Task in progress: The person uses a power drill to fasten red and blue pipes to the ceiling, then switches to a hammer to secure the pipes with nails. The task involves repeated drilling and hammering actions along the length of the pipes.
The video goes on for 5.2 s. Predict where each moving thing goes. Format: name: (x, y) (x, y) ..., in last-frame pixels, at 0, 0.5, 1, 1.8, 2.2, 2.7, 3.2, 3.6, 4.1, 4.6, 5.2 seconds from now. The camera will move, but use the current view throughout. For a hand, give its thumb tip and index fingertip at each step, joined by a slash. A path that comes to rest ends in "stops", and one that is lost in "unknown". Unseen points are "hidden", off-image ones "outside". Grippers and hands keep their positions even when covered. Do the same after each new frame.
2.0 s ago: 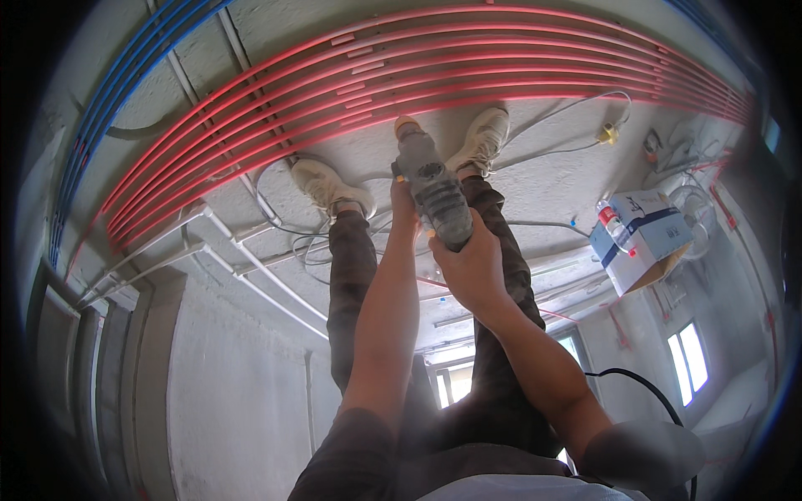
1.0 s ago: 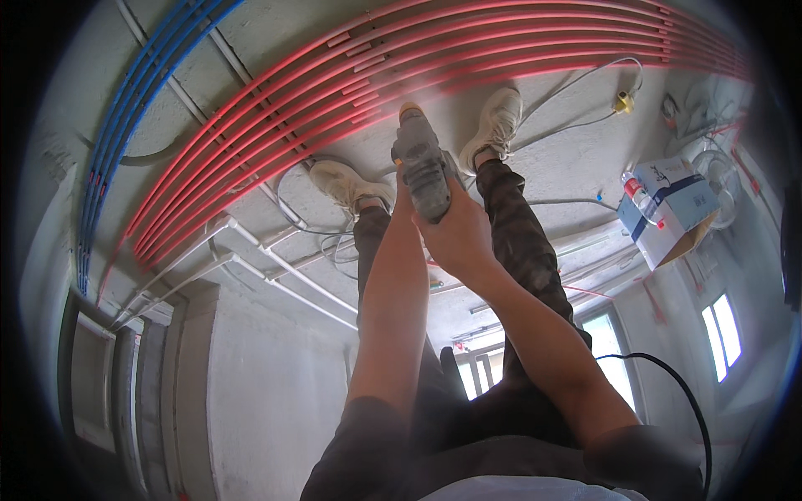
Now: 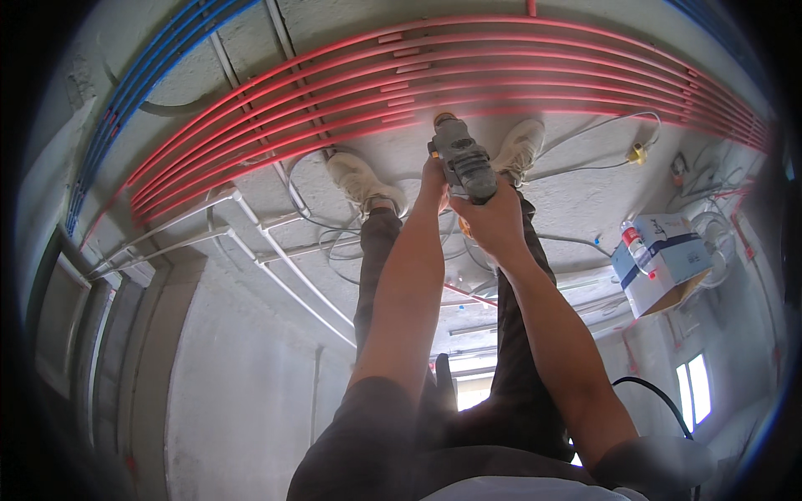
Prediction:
grey and orange rotary hammer drill: (464, 159) (468, 157) (469, 159) (468, 157) (473, 159) (476, 253) (391, 295) (406, 300) (303, 318) (238, 322) (258, 293)
left hand: (451, 152)/(460, 147) (456, 152)/(460, 144) (451, 151)/(457, 142) (456, 151)/(462, 144) (457, 149)/(461, 142) (457, 215)/(461, 199) (370, 256)/(370, 236) (387, 253)/(385, 240) (311, 289)/(313, 275) (248, 291)/(255, 286) (257, 260)/(275, 256)
right hand: (459, 201)/(472, 187) (456, 196)/(468, 189) (457, 195)/(467, 192) (460, 194)/(476, 191) (458, 192)/(472, 189) (453, 336)/(470, 315) (378, 373)/(389, 364) (395, 378)/(403, 364) (280, 372)/(287, 356) (222, 373)/(227, 362) (229, 348)/(240, 329)

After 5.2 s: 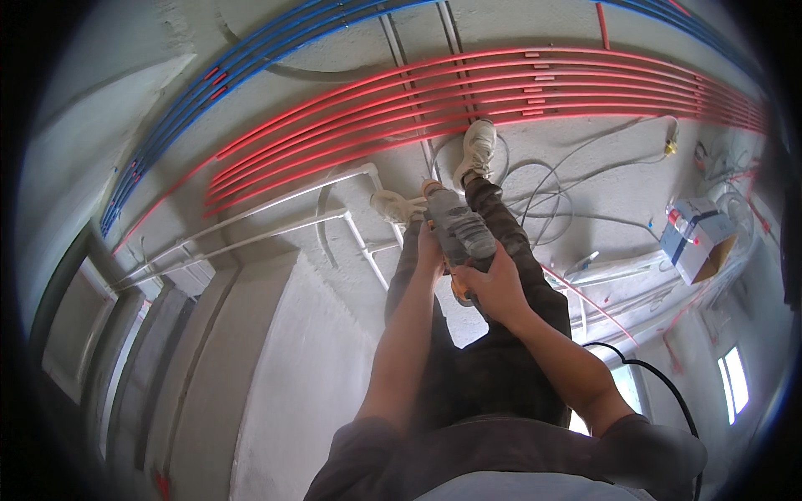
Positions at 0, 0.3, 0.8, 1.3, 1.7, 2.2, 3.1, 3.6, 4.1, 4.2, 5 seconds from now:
grey and orange rotary hammer drill: (459, 232) (474, 212) (435, 191) (394, 178) (401, 203) (423, 199) (472, 211) (457, 223) (465, 210) (471, 205) (490, 202)
left hand: (428, 217)/(447, 214) (451, 204)/(454, 197) (412, 183)/(429, 179) (380, 165)/(393, 163) (393, 196)/(404, 196) (406, 190)/(420, 193) (442, 199)/(439, 191) (433, 211)/(436, 202) (434, 198)/(449, 192) (441, 195)/(455, 189) (468, 203)/(466, 196)
right hand: (459, 271)/(470, 251) (481, 247)/(490, 228) (426, 222)/(440, 204) (374, 214)/(389, 197) (390, 236)/(406, 217) (423, 227)/(439, 215) (505, 220)/(508, 217) (462, 246)/(471, 234) (471, 230)/(478, 211) (481, 224)/(488, 206) (505, 214)/(507, 199)

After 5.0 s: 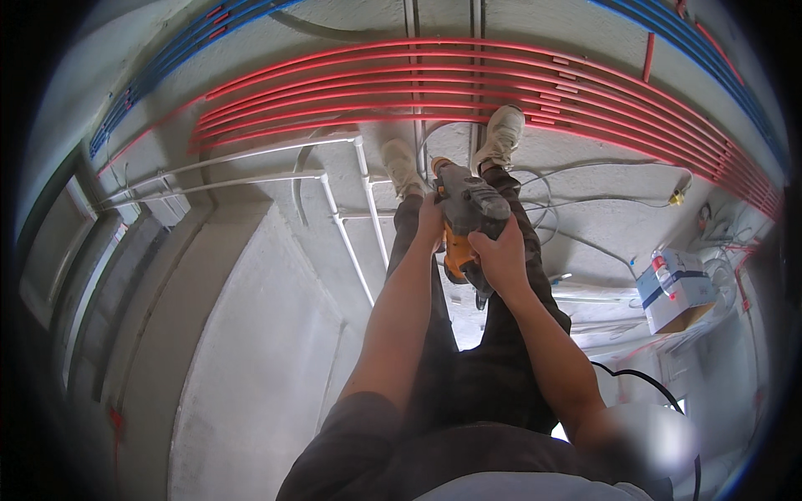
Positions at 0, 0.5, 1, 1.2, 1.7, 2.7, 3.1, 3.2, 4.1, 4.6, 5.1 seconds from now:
grey and orange rotary hammer drill: (467, 209) (464, 204) (448, 192) (435, 188) (446, 184) (466, 194) (455, 187) (458, 186) (449, 190) (453, 189) (455, 185)
left hand: (447, 200)/(448, 192) (442, 188)/(451, 183) (435, 179)/(437, 171) (426, 177)/(428, 168) (439, 178)/(445, 167) (457, 182)/(456, 173) (448, 176)/(453, 168) (449, 174)/(454, 166) (421, 116)/(427, 117) stops
right hand: (475, 235)/(484, 216) (464, 230)/(475, 213) (436, 213)/(446, 206) (419, 214)/(433, 207) (425, 207)/(443, 200) (448, 223)/(459, 211) (444, 229)/(452, 212) (446, 226)/(454, 211) (441, 240)/(461, 221) (445, 240)/(463, 218) (446, 231)/(465, 212)

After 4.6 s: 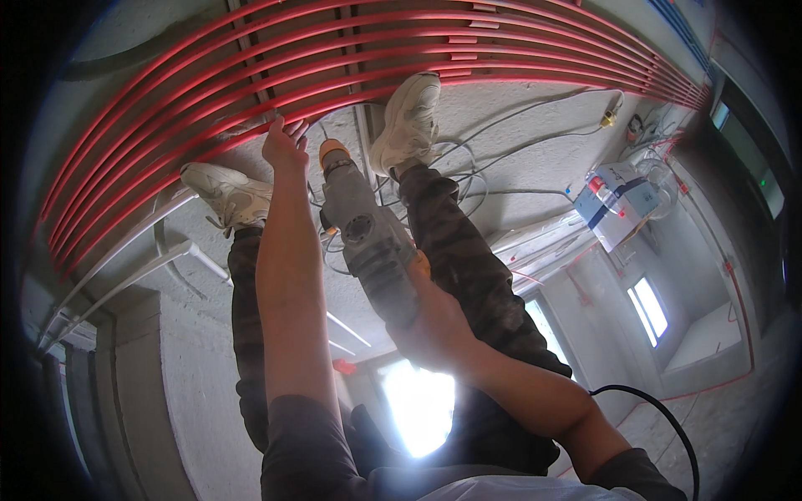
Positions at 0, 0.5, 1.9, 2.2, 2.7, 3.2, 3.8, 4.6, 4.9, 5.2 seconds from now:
grey and orange rotary hammer drill: (366, 235) (369, 230) (312, 219) (323, 219) (332, 210) (328, 212) (325, 200) (328, 190) (327, 183) (327, 183)
right hand: (388, 321)/(399, 274) (385, 312)/(399, 266) (321, 316)/(343, 273) (335, 316)/(359, 278) (343, 306)/(365, 267) (337, 306)/(357, 272) (331, 289)/(353, 259) (333, 273)/(350, 240) (330, 267)/(346, 233) (322, 263)/(350, 233)

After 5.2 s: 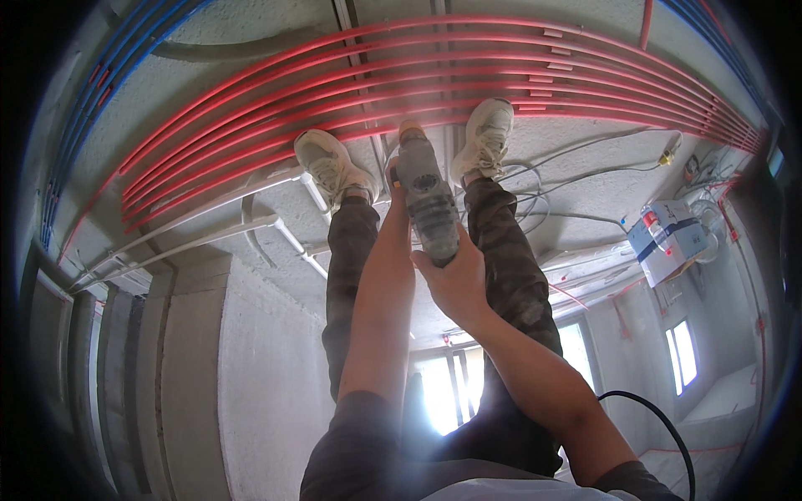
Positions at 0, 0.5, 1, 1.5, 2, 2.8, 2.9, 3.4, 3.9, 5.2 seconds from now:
grey and orange rotary hammer drill: (426, 194) (429, 196) (437, 188) (436, 245) (481, 238) (611, 295) (625, 293) (613, 220) (603, 219) (603, 219)
right hand: (414, 254)/(438, 235) (414, 254)/(436, 234) (419, 251)/(440, 232) (458, 335)/(473, 308) (535, 334)/(540, 306) (625, 328)/(630, 320) (634, 326)/(638, 320) (612, 243)/(612, 245) (567, 241)/(563, 233) (660, 225)/(658, 220)

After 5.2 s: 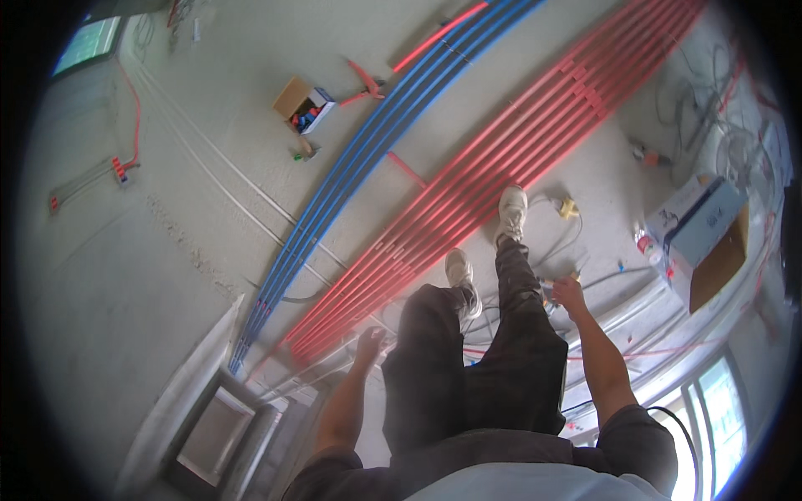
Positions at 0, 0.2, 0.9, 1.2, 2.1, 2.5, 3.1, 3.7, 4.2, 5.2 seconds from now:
wooden-handled hammer: (302, 143) (302, 143) (302, 143) (305, 136) (313, 131) (305, 136) (297, 151) (270, 184) (240, 207) outside
small cardboard box of red and blue pipe clips: (305, 106) (305, 106) (305, 106) (305, 106) (312, 112) (309, 116) (310, 124) (298, 150) (269, 171) outside
left hand: (384, 329)/(386, 328) (358, 313)/(358, 313) (321, 190)/(321, 189) (321, 141)/(312, 139) (315, 120)/(320, 126) (326, 121)/(326, 125) (316, 149)/(315, 148) (294, 192)/(293, 190) (264, 216)/(265, 206) outside
right hand: (557, 289)/(558, 283) (549, 259)/(548, 256) (428, 144)/(434, 143) (363, 111)/(366, 109) (360, 115)/(363, 108) (406, 117)/(409, 113) (424, 147)/(429, 144) (445, 174)/(454, 170) (446, 187)/(454, 181) (650, 266)/(644, 266)

